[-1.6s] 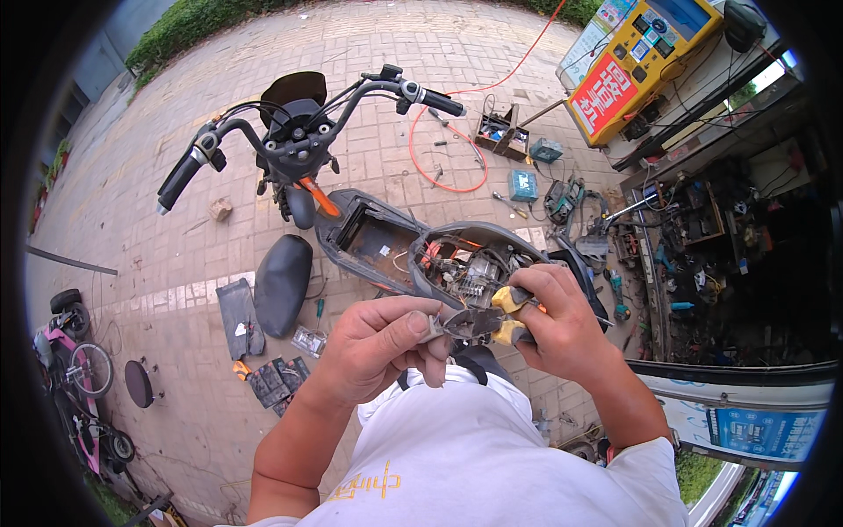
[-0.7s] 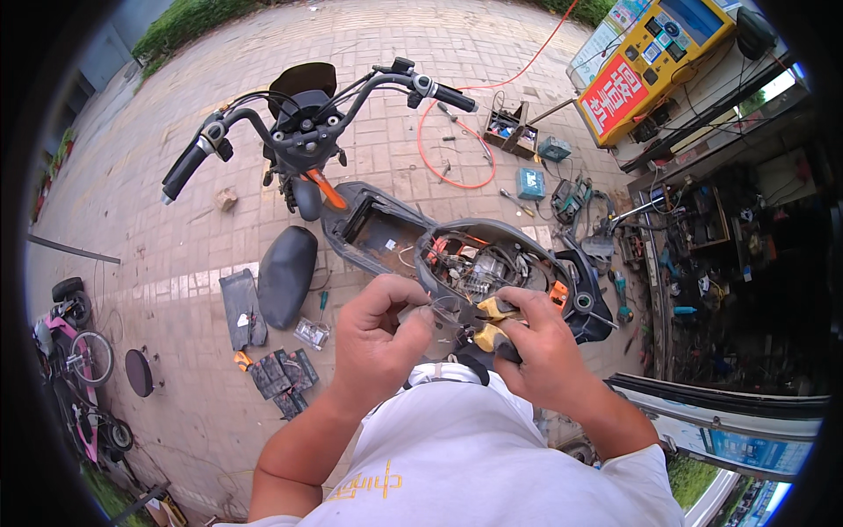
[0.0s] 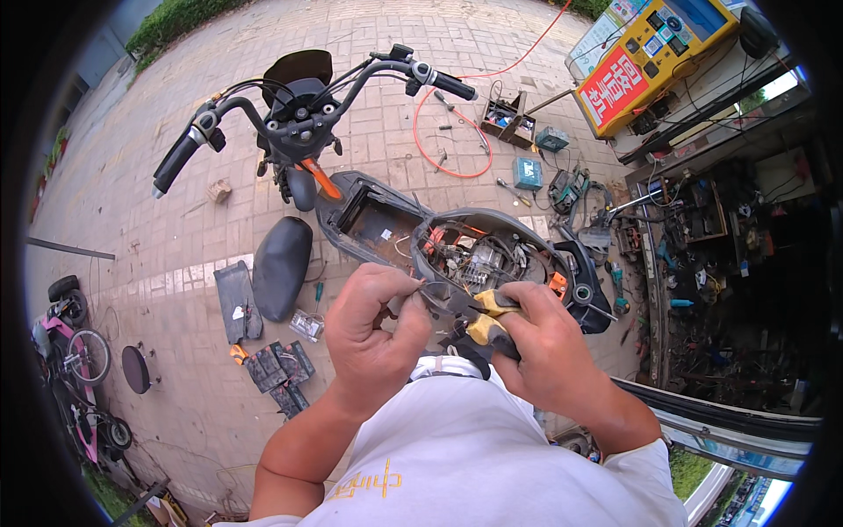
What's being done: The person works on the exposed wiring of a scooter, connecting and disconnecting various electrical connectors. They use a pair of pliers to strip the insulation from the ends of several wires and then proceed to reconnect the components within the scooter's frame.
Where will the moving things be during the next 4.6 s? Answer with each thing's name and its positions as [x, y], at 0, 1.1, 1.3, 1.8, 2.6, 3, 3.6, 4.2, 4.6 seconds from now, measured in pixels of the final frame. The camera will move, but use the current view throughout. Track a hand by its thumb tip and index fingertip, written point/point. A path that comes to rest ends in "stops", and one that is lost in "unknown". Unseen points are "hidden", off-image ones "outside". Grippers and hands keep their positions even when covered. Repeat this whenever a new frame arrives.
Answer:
yellow-handled pliers: [477, 314] [466, 309] [459, 308] [460, 304] [473, 349] [484, 351] [502, 370] [496, 351] [480, 359]
small white connector with short wires: hidden hidden hidden hidden hidden hidden [481, 351] [453, 350] [441, 364]
left hand: [409, 296]/[414, 289] [402, 294]/[407, 281] [398, 287]/[401, 275] [407, 283]/[403, 268] [435, 342]/[433, 338] [447, 344]/[448, 337] [474, 350]/[473, 345] [451, 357]/[450, 352] [436, 368]/[438, 360]
right hand: [501, 349]/[500, 325] [488, 345]/[486, 322] [482, 349]/[483, 325] [480, 345]/[481, 320] [494, 369]/[492, 359] [505, 374]/[506, 357] [507, 400]/[491, 386] [524, 366]/[521, 352] [500, 379]/[501, 366]

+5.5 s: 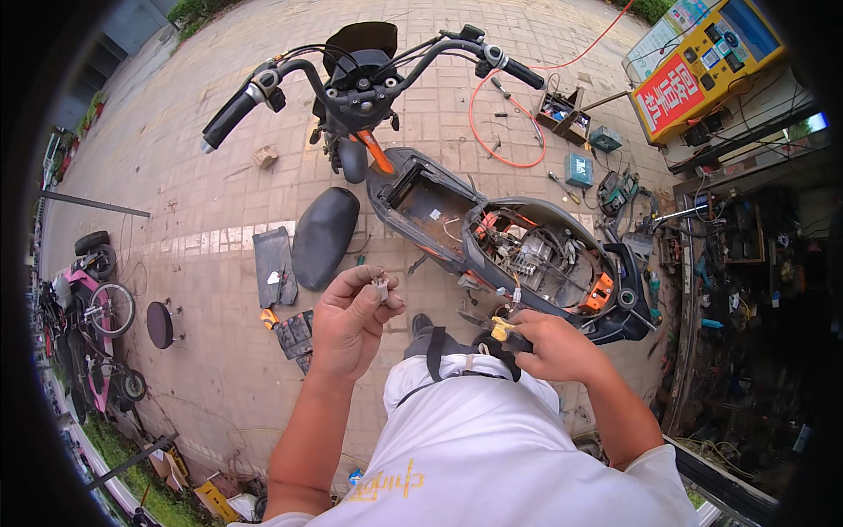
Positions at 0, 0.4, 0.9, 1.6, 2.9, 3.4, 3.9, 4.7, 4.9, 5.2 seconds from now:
yellow-handled pliers: [502, 329] [603, 320] [631, 312] stops
small white connector with short wires: [381, 287] [443, 303] [533, 287] [564, 277] [503, 202] [494, 276] [503, 273] [502, 279] [501, 282] hidden
left hand: [370, 288]/[377, 271] [447, 305]/[441, 292] [541, 297]/[534, 277] [564, 288]/[558, 273] [504, 203]/[501, 216] [496, 276]/[487, 281] [504, 267]/[503, 274] [503, 277]/[505, 283] [503, 278]/[502, 282] [507, 284]/[501, 283]
right hand: [519, 357]/[510, 342] [590, 331]/[598, 331] [614, 327]/[629, 321] [584, 266]/[559, 271] [553, 253]/[546, 259] [527, 285]/[521, 286] [504, 280]/[504, 285] stops

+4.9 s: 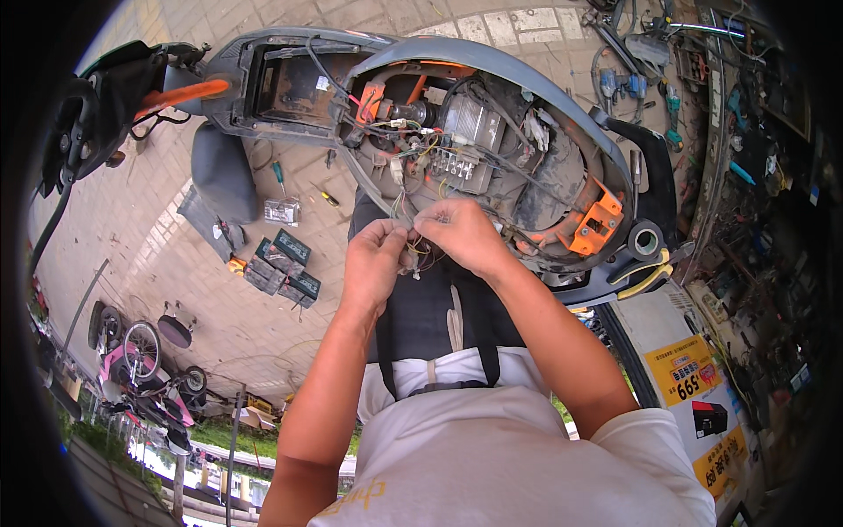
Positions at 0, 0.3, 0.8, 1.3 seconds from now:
left hand: [408, 229]/[412, 229] [418, 235]/[412, 228] [415, 239]/[407, 246] [408, 235]/[411, 247]

